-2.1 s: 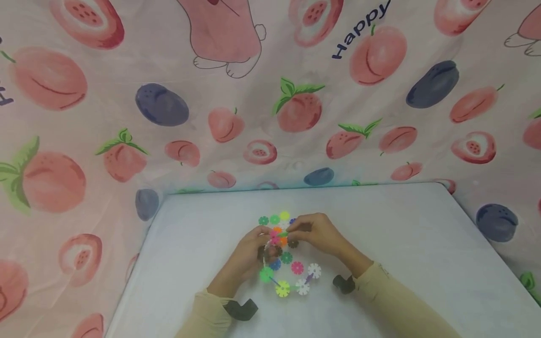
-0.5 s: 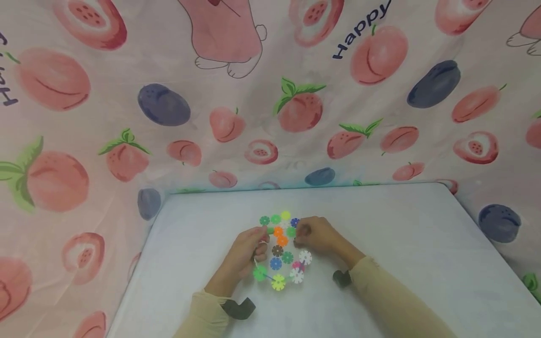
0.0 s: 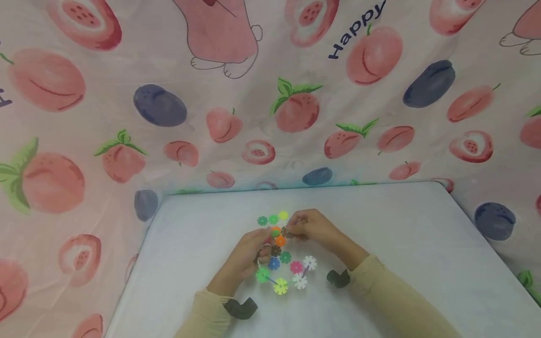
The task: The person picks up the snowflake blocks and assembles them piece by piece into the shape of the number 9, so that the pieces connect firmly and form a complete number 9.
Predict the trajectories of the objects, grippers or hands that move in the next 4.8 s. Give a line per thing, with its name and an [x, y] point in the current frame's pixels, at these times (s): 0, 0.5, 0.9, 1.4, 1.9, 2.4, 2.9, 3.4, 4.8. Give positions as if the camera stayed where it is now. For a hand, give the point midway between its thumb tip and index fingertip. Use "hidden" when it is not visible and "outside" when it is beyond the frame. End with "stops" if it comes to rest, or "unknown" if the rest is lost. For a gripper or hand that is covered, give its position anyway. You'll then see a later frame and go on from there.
brown snowflake block: [286, 232] [281, 234] [279, 230] [279, 231] [276, 231] [268, 231] [268, 229] [268, 233] [270, 238]
light green snowflake block: [288, 231] [288, 231] [288, 231] [288, 231] [288, 231] [288, 231] [293, 236] [297, 235] [278, 235]
left hand: [275, 234] [277, 236] [277, 234] [276, 233] [278, 230] [268, 230] [268, 225] [270, 225] [268, 236]

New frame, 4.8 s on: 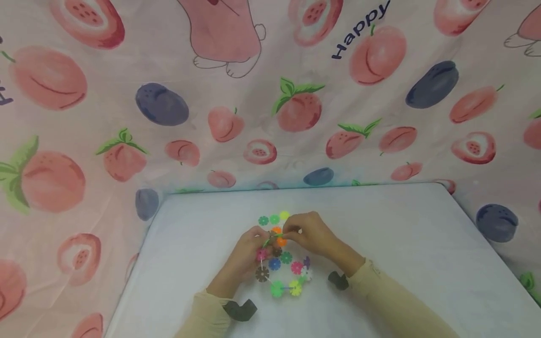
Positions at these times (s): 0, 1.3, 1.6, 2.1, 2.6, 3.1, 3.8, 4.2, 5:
multicolored snowflake block assembly: [281, 270] [273, 264] [273, 265] [273, 265] [273, 266] [275, 266] [278, 267] [281, 265] [284, 258]
light green snowflake block: [279, 236] [266, 228] [267, 229] [267, 231] [270, 232] hidden hidden [263, 235] [260, 237]
orange snowflake block: [281, 242] [281, 242] [283, 240] [286, 233] [282, 230] [280, 230] [280, 233] [271, 230] [266, 228]
left hand: [270, 237] [266, 229] [267, 230] [266, 232] [269, 232] [274, 232] [273, 234] [266, 233] [265, 225]
right hand: [284, 237] [283, 240] [286, 240] [288, 231] [285, 227] [285, 229] [284, 229] [294, 221] [287, 255]

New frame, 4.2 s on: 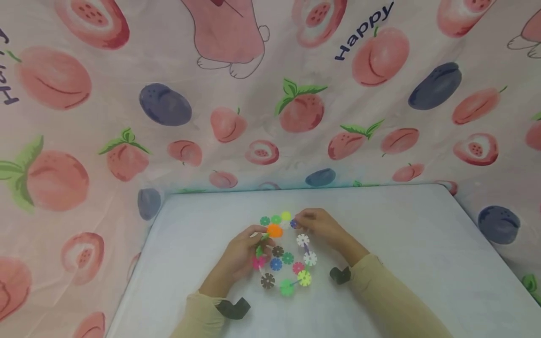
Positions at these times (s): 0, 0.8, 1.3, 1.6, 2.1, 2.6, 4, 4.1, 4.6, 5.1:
dark green snowflake block: [288, 258] [287, 257] [290, 244] [291, 237] [293, 225] [283, 232] [277, 233] stops
right hand: [296, 221] [288, 256] [297, 236] [302, 230] [296, 224] [288, 234] [281, 232] [287, 222] [295, 231] [291, 230]

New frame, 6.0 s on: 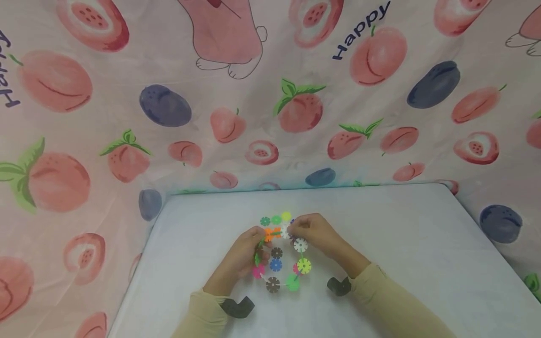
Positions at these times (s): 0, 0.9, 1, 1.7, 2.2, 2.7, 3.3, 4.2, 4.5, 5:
multicolored snowflake block assembly: [281, 258] [275, 256] [274, 255] [270, 240] [269, 230] [262, 221] [254, 215] stops
brown snowflake block: hidden hidden hidden [250, 223] [249, 217] [239, 214] [231, 218] stops
orange snowflake block: [269, 235] [265, 231] [264, 231] [265, 214] [263, 206] [250, 199] [236, 198] [233, 198] stops
dark green snowflake block: [276, 232] [273, 229] [271, 228] [272, 215] [272, 205] [258, 195] [243, 193] hidden hidden hidden
pink snowflake block: [297, 268] [297, 268] [297, 268] [297, 268] [297, 268] [297, 268] [297, 268] [299, 261] [290, 245] [282, 234]
left hand: [268, 235] [264, 232] [262, 231] [259, 221] [259, 225] [251, 225] [261, 232] [261, 224] [263, 223] [267, 222]
right hand: [289, 232] [285, 231] [286, 233] [288, 222] [287, 212] [293, 224] [298, 259] [298, 258] [292, 243] [285, 237]

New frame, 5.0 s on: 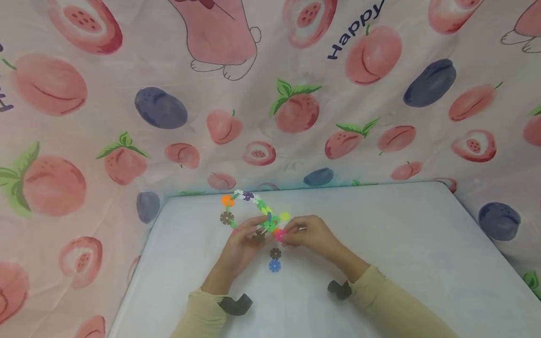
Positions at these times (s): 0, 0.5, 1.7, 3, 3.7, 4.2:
multicolored snowflake block assembly: [249, 216] [248, 216] [245, 216] [235, 216] [228, 218] [229, 219]
brown snowflake block: [227, 218] [227, 220] [230, 228] [218, 227] [210, 228] [212, 227]
light green snowflake block: hidden hidden [226, 219] [214, 218] [207, 219] [208, 219]
orange snowflake block: [227, 201] [225, 203] [221, 210] [211, 209] [202, 212] [205, 212]
pink snowflake block: [280, 235] [276, 231] [273, 226] [262, 227] [254, 229] [255, 228]
left hand: [265, 223] [266, 219] [268, 220] [256, 219] [250, 224] [251, 223]
right hand: [283, 237] [279, 233] [277, 229] [278, 237] [274, 256] [278, 255]

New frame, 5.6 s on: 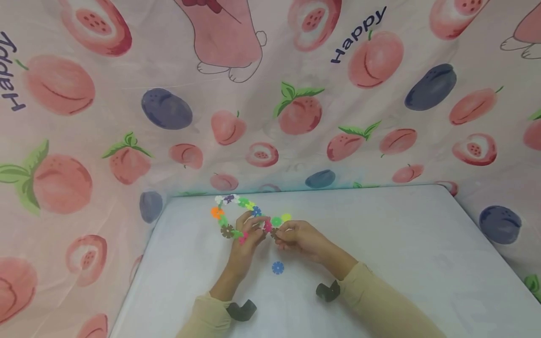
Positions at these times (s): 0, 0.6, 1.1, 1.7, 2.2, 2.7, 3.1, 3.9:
brown snowflake block: [275, 234] [277, 233] [277, 233] [275, 232] [267, 229] [266, 229] [265, 229] [263, 234]
light blue snowflake block: [277, 268] [277, 268] [277, 268] [277, 268] [277, 268] [277, 268] [276, 267] [277, 252]
right hand: [277, 234] [280, 232] [280, 233] [279, 230] [278, 245] [275, 265] [278, 266] [282, 251]

